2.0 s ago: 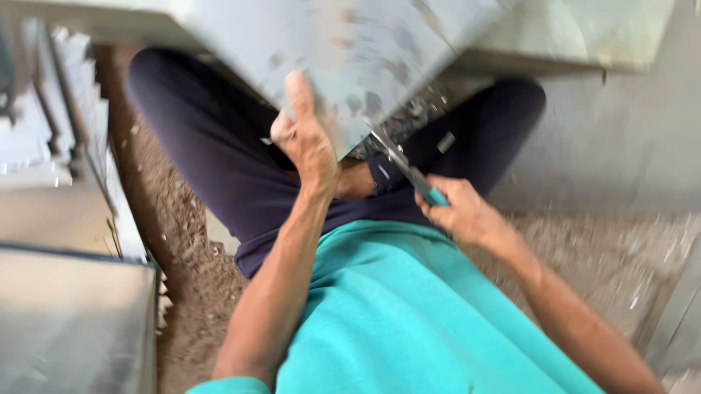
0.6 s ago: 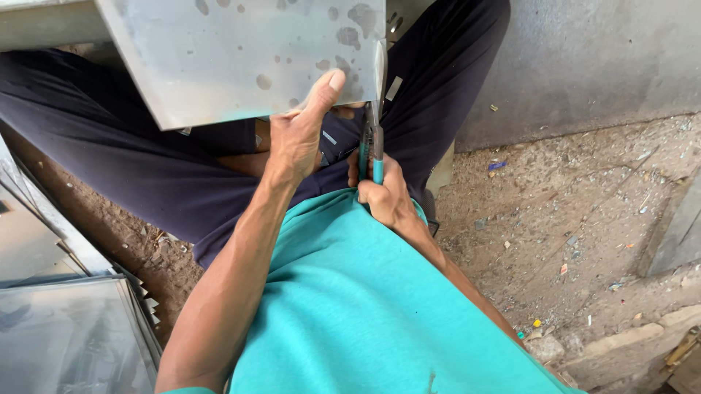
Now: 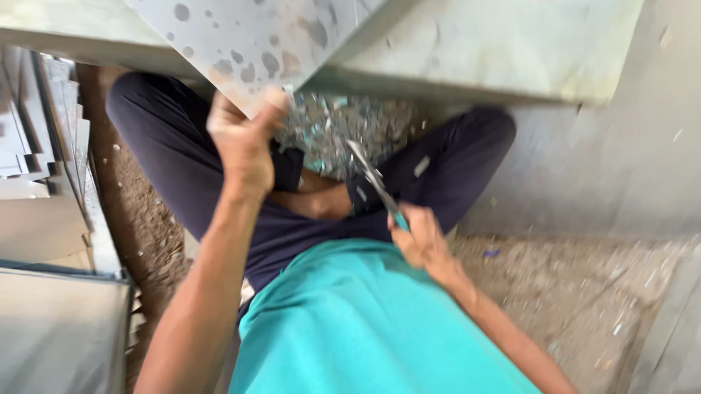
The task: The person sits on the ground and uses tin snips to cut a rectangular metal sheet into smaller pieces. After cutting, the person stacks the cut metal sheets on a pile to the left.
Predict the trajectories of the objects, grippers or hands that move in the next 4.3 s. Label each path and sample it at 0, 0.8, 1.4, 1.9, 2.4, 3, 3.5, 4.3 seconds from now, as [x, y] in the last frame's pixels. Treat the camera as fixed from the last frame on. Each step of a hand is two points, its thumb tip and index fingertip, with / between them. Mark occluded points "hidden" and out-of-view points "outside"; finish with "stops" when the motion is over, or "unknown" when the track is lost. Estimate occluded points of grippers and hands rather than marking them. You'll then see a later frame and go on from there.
teal-handled tin snips: [378, 186] [338, 135] [304, 117] [345, 140] [349, 135] [377, 182] [372, 196] [376, 188]
spotted notched metal sheet: [257, 33] outside outside [298, 0] [317, 28] outside outside outside
left hand: [285, 83]/[261, 69] [248, 107]/[197, 71] [216, 99]/[187, 62] [276, 94]/[253, 56] [304, 95]/[282, 58] [305, 105]/[299, 76] [317, 128]/[307, 100] [308, 141]/[304, 149]
right hand: [396, 229]/[395, 226] [370, 188]/[351, 171] [343, 167]/[323, 158] [356, 196]/[342, 173] [358, 198]/[346, 181] [380, 236]/[371, 232] [378, 242]/[368, 238] [379, 235]/[368, 233]

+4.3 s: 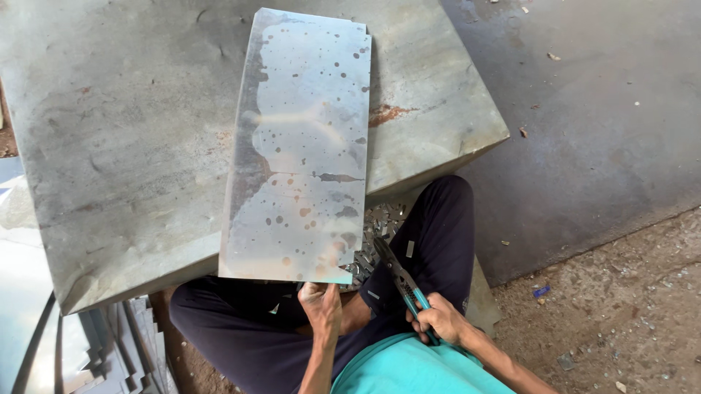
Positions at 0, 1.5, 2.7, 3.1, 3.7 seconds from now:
teal-handled tin snips: [403, 282] [437, 239] [420, 262] [355, 275] [390, 298]
spotted notched metal sheet: [301, 148] [351, 171] [357, 178] [385, 176] [366, 156]
left hand: [337, 268]/[336, 275] [403, 209]/[415, 209] [370, 209]/[368, 205] [332, 244]/[329, 235] [360, 262]/[345, 247]
right hand: [423, 322]/[414, 323] [441, 292]/[431, 290] [440, 312]/[429, 303] [400, 307]/[387, 295] [436, 320]/[433, 321]

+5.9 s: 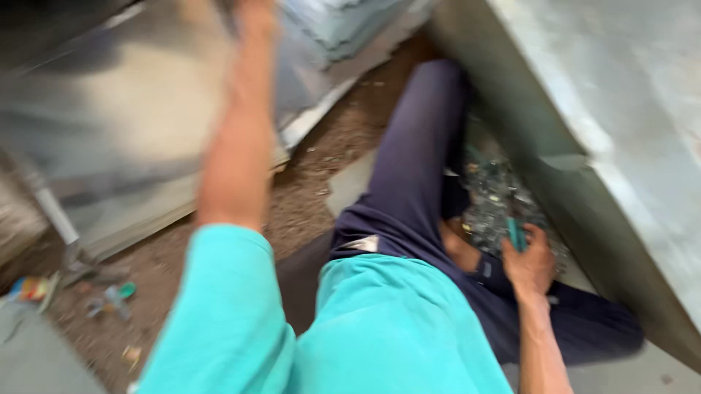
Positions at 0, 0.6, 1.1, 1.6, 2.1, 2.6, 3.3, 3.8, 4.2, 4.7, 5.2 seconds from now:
teal-handled tin snips: [515, 224] [508, 199] stops
bunch of shiny scribed metal sheets: [126, 115] [126, 115] [126, 115] [126, 115] [131, 142] [234, 159] [358, 152] [311, 157] [314, 164] [318, 155] [312, 155]
left hand: outside [268, 154]/[281, 160] [260, 140]/[277, 155] [268, 140]/[277, 150] [249, 147]/[273, 152] [355, 146]/[369, 153] [312, 211]/[322, 219] [292, 217]/[300, 219] [288, 213]/[297, 222] [291, 215]/[311, 226] [294, 224]/[299, 231]
right hand: [503, 240]/[526, 225] [459, 191]/[466, 171] [471, 223]/[477, 207] [474, 220]/[480, 204] [425, 200]/[424, 186] [393, 163]/[379, 157] [438, 175]/[447, 142] [400, 204]/[427, 164] [419, 207]/[449, 163] [392, 219]/[427, 172] [391, 207]/[408, 163]

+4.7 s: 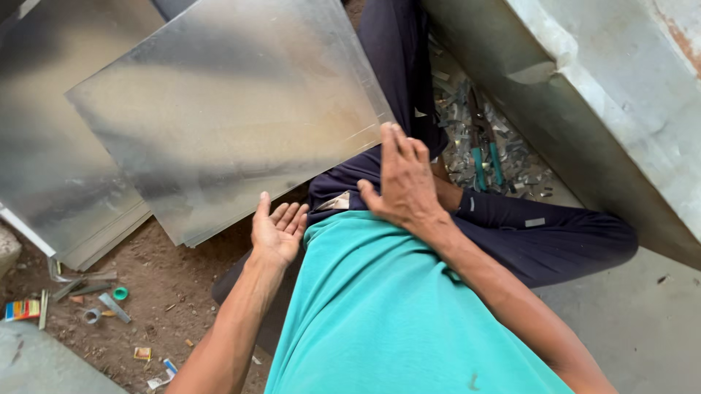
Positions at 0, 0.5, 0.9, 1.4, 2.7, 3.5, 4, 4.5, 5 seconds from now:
bunch of shiny scribed metal sheets: [230, 109] [226, 110] [223, 112] [228, 117] [333, 91] outside [696, 87] [650, 42] [651, 58]
left hand: [259, 194]/[283, 202] [265, 203]/[272, 209] [271, 177]/[293, 180] [273, 179]/[292, 188] [236, 194]/[239, 198] [600, 172]/[578, 186] [485, 107]/[486, 98] [477, 103]/[478, 85] [485, 112]/[473, 89]
right hand: [361, 181]/[389, 124] [359, 167]/[367, 116] [354, 174]/[361, 127] [362, 182]/[373, 135] [435, 109]/[439, 93] outside [515, 44]/[483, 37] [492, 81]/[482, 73] [498, 124]/[504, 66]

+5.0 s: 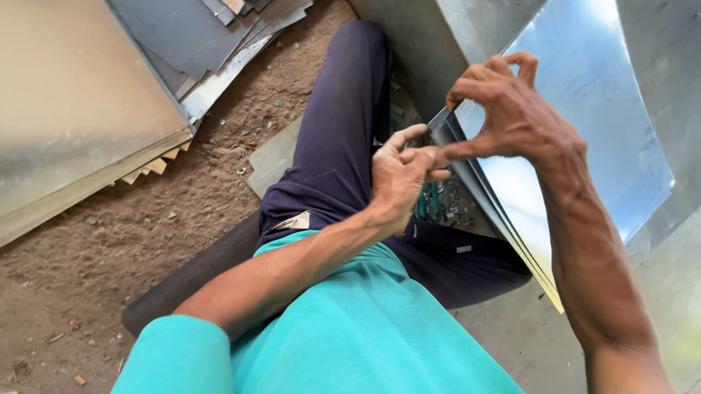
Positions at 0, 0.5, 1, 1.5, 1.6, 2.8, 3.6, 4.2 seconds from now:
bunch of shiny scribed metal sheets: [570, 131] [572, 147] [600, 114] [501, 48] stops
bunch of plain shiny metal sheets: [71, 104] [71, 104] [71, 104] [71, 104] [71, 104] outside outside [399, 58]
left hand: [432, 153]/[422, 129] [460, 162]/[453, 160] [543, 95]/[538, 117] [178, 143]/[192, 135] [176, 137]/[189, 132] [145, 137]/[163, 130] [162, 152]/[188, 145] [270, 183]/[280, 185]
right hand: [442, 168]/[452, 114] [493, 213]/[544, 186] [578, 200]/[590, 188] [260, 140]/[251, 120] [246, 148]/[238, 134] [234, 143]/[227, 130] [198, 131]/[200, 117] [495, 240]/[507, 204]

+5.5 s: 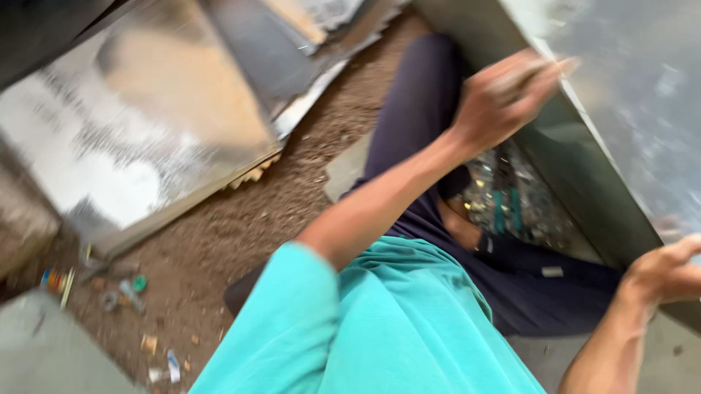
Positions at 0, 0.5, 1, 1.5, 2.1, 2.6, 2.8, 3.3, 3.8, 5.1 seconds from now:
bunch of plain shiny metal sheets: [641, 109] [514, 55] [514, 55] [514, 55] [514, 55] [514, 55] [514, 55] [514, 55] [514, 55] hidden
bunch of white-patched metal sheets: [137, 126] [137, 126] [137, 126] [112, 126] [115, 127] [108, 132] [115, 135] [259, 123] [598, 136] [596, 78]
left hand: [548, 63]/[552, 50] [238, 149]/[248, 148] [228, 133]/[249, 154] [212, 138]/[221, 136] [219, 141]/[239, 144] [207, 148]/[225, 149] [219, 140]/[239, 141] [211, 225]/[229, 203] [483, 134]/[480, 132] [288, 151]/[291, 148]
right hand: [694, 225]/[690, 219] [345, 146]/[339, 131] [402, 156]/[399, 143] [360, 157]/[355, 142] [362, 156]/[357, 141] [338, 151]/[332, 135] [290, 149]/[288, 135] [354, 173]/[354, 162] [618, 327]/[624, 321] [580, 174]/[583, 168]

